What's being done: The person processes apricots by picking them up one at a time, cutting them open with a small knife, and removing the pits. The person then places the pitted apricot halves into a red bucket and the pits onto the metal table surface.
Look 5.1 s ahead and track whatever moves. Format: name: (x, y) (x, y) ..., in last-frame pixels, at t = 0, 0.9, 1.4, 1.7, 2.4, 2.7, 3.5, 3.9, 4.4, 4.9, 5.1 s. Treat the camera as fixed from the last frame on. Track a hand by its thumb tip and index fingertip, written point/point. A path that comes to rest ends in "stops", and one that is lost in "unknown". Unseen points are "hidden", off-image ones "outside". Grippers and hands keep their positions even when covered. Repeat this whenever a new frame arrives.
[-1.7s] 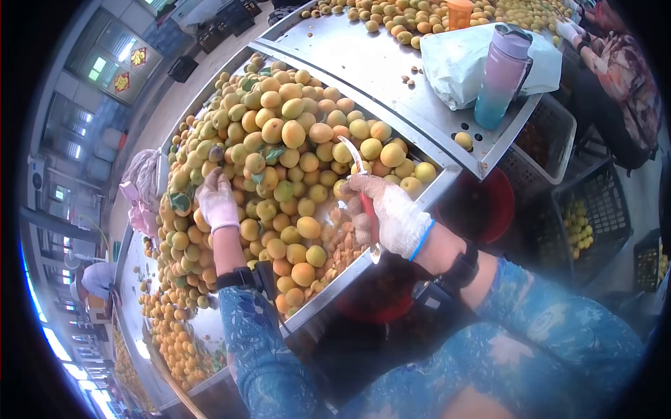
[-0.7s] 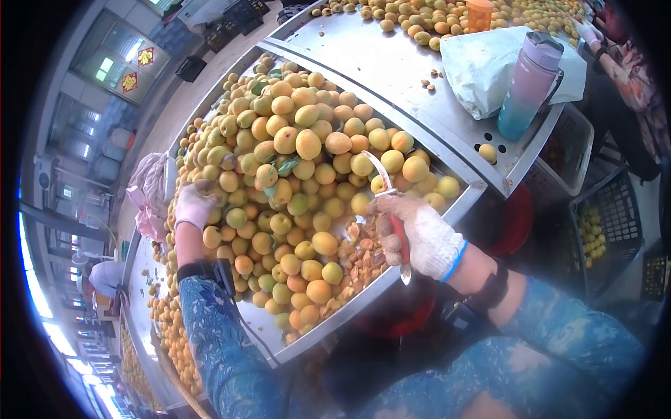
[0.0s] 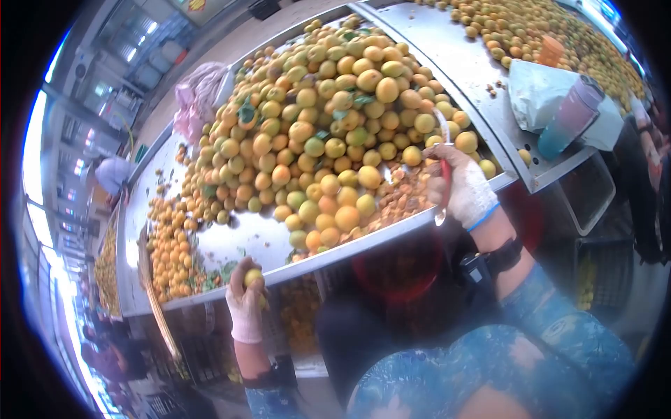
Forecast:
red-handled curved pitting knife: (446, 166) (426, 174) (453, 164) (456, 161) (443, 164) (443, 164) (446, 164) (454, 162) (449, 163) (439, 163) (439, 166)
handful of greenish apricots: (254, 280) (218, 347) hidden hidden hidden hidden hidden hidden hidden hidden hidden
small yellow apricot: hidden hidden hidden hidden hidden hidden hidden (303, 196) (226, 208) hidden hidden
small yellow-green apricot: hidden hidden hidden hidden hidden hidden hidden hidden (258, 208) (257, 211) (277, 221)
left hand: (260, 280)/(252, 262) (213, 354)/(218, 349) (274, 208)/(268, 206) (303, 190)/(288, 203) (282, 184)/(278, 189) (286, 192)/(275, 197) (304, 174)/(288, 191) (303, 192)/(304, 193) (223, 199)/(230, 195) (260, 205)/(260, 209) (275, 225)/(271, 209)
right hand: (436, 147)/(434, 155) (412, 160)/(418, 166) (443, 144)/(440, 153) (446, 142)/(442, 150) (434, 147)/(431, 155) (435, 146)/(429, 155) (439, 147)/(433, 153) (447, 142)/(439, 152) (440, 143)/(434, 152) (431, 146)/(423, 155) (431, 148)/(425, 156)

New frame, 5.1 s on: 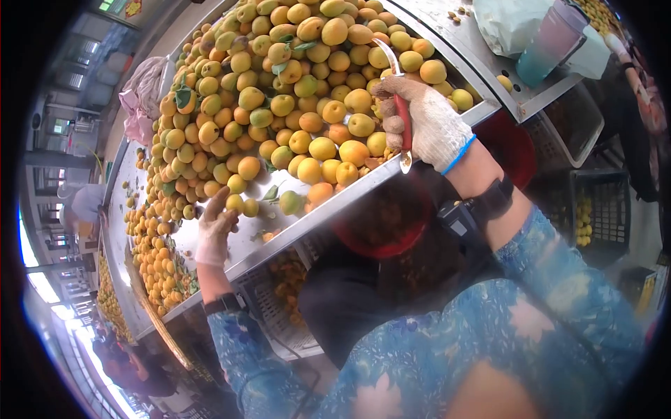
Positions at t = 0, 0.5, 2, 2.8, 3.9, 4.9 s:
red-handled curved pitting knife: (402, 102) (401, 101) (388, 107) (400, 102) (375, 104) (385, 103)
handful of yellow-green apricots: hidden hidden (221, 176) (224, 192) (176, 147) (191, 222)
left hand: (233, 208)/(229, 191) (285, 170)/(282, 172) (228, 171)/(226, 171) (207, 178)/(221, 168) (189, 146)/(176, 134) (161, 213)/(188, 195)
right hand: (387, 83)/(381, 93) (386, 84)/(383, 95) (371, 92)/(368, 102) (386, 85)/(381, 96) (360, 94)/(360, 101) (368, 86)/(366, 98)

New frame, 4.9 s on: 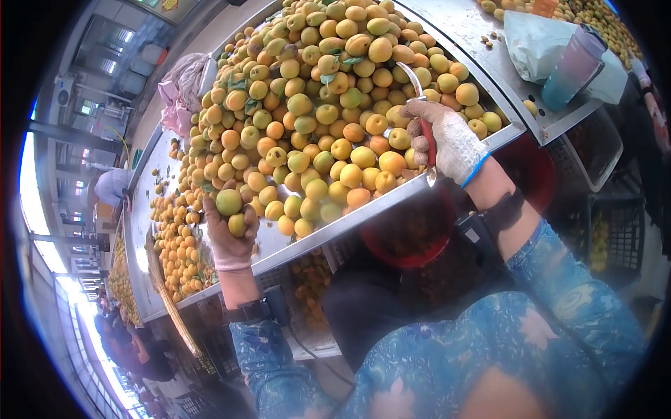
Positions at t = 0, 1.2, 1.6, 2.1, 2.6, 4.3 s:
red-handled curved pitting knife: (425, 120) (434, 120) (448, 111) (442, 114) (438, 116) (417, 132)
greenish apricot: hidden (303, 225) (303, 225) (311, 213) (310, 211) hidden
left hand: (203, 198)/(232, 185) (267, 243)/(256, 233) (284, 204)/(276, 189) (319, 203)/(306, 177) (300, 202)/(306, 191) (244, 318)/(253, 310)
right hand: (411, 104)/(408, 115) (428, 98)/(417, 106) (433, 102)/(432, 108) (428, 109)/(430, 117) (425, 108)/(429, 120) (405, 128)/(401, 127)

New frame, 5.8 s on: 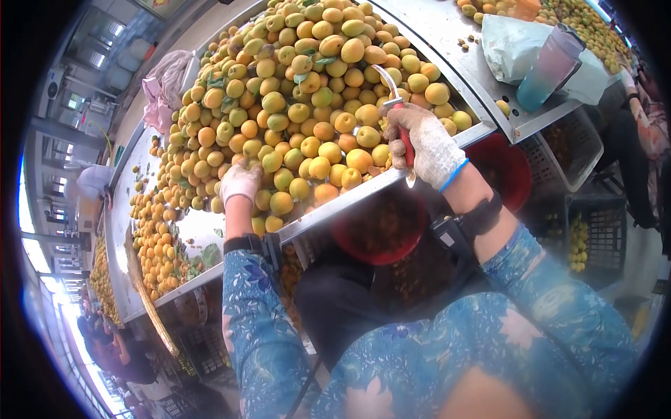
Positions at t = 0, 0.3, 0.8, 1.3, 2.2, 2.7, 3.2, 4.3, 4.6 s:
red-handled curved pitting knife: (402, 118) (403, 116) (398, 124) (385, 130) (365, 131) (411, 106) (395, 120) (375, 145) (371, 144)
yellow apricot: (240, 164) (248, 164) (228, 258) (205, 381) hidden hidden hidden hidden hidden
yellow-green apricot: hidden hidden hidden (211, 214) (213, 178) (395, 102) (403, 110) (376, 136) (356, 123)
left hand: (259, 166)/(243, 162) (247, 166)/(243, 158) (217, 262)/(226, 247) (182, 313)/(187, 304) (202, 180)/(209, 163) (335, 100)/(362, 99) (348, 106)/(372, 104) (333, 131)/(351, 128) (306, 126)/(339, 121)
right hand: (391, 117)/(386, 113) (395, 116)/(390, 112) (388, 118)/(383, 119) (376, 126)/(372, 126) (357, 129)/(357, 136) (408, 119)/(410, 82) (394, 132)/(397, 102) (373, 165)/(374, 170) (366, 154)/(370, 151)

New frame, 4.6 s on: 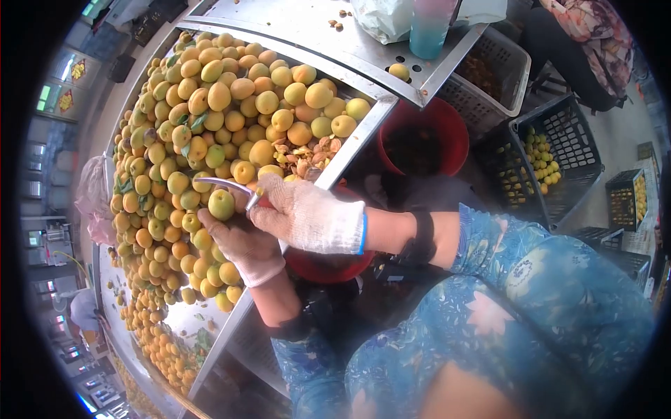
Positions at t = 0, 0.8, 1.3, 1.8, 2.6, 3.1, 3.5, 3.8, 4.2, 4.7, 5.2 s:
red-handled curved pitting knife: (261, 199) (261, 206) (262, 209) (267, 210) (279, 210) (278, 204) (281, 205) (283, 205) (297, 195) (293, 174) (330, 101)
yellow-green apricot: (221, 204) (225, 197) (234, 198) (238, 203) (263, 199) (268, 203) (276, 204) (279, 208) (266, 203) (274, 207) (311, 206)
left hand: (199, 210)/(228, 184) (206, 211)/(227, 180) (209, 200)/(234, 181) (229, 204)/(236, 199) (271, 191)/(262, 187) (259, 196)/(257, 186) (261, 202)/(250, 191) (257, 209)/(243, 196) (247, 200)/(239, 181) (228, 195)/(261, 187) (260, 185)/(293, 175)
right hand: (259, 214)/(265, 204) (256, 214)/(269, 203) (260, 217)/(267, 200) (270, 219)/(272, 198) (286, 213)/(274, 195) (274, 220)/(274, 216) (284, 225)/(285, 216) (292, 231)/(297, 224) (284, 218)/(292, 218) (256, 176)/(266, 175) (298, 74)/(291, 101)

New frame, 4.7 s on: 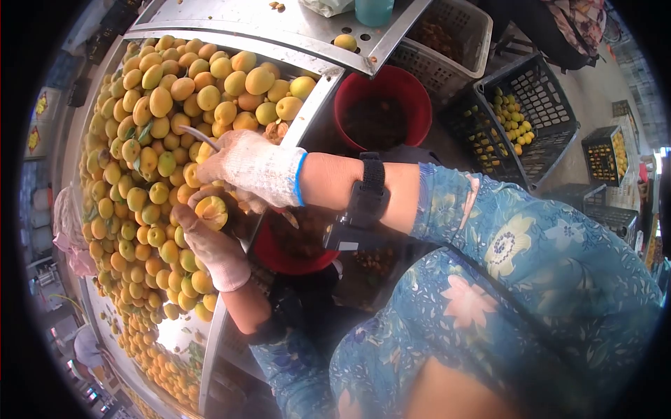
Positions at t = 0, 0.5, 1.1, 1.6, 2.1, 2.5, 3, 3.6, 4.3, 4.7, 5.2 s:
red-handled curved pitting knife: (236, 170) (246, 82) (222, 100) (244, 112) (243, 141) (238, 156) (215, 198) (219, 209) (216, 209) (231, 214) (316, 48)
yellow-green apricot: (211, 213) (248, 210) (260, 214) (263, 223) (269, 236) (222, 219) (198, 232) (187, 234) (196, 230) (180, 243) (196, 212)
left hand: (175, 205)/(210, 189) (203, 189)/(238, 170) (270, 201)/(231, 173) (244, 196)/(243, 179) (211, 183)/(258, 191) (169, 206)/(214, 192) (147, 238)/(190, 207) (169, 226)/(178, 209) (147, 238)/(189, 205) (159, 236)/(171, 215) (176, 187)/(181, 180)
right hand: (197, 180)/(209, 176) (204, 61)/(203, 93) (180, 106)/(175, 127) (217, 63)/(217, 106) (222, 77)/(221, 109) (188, 138)/(215, 169) (202, 228)/(225, 222) (210, 240)/(226, 236) (214, 238)/(220, 218) (249, 235)/(240, 228) (301, 19)/(303, 29)

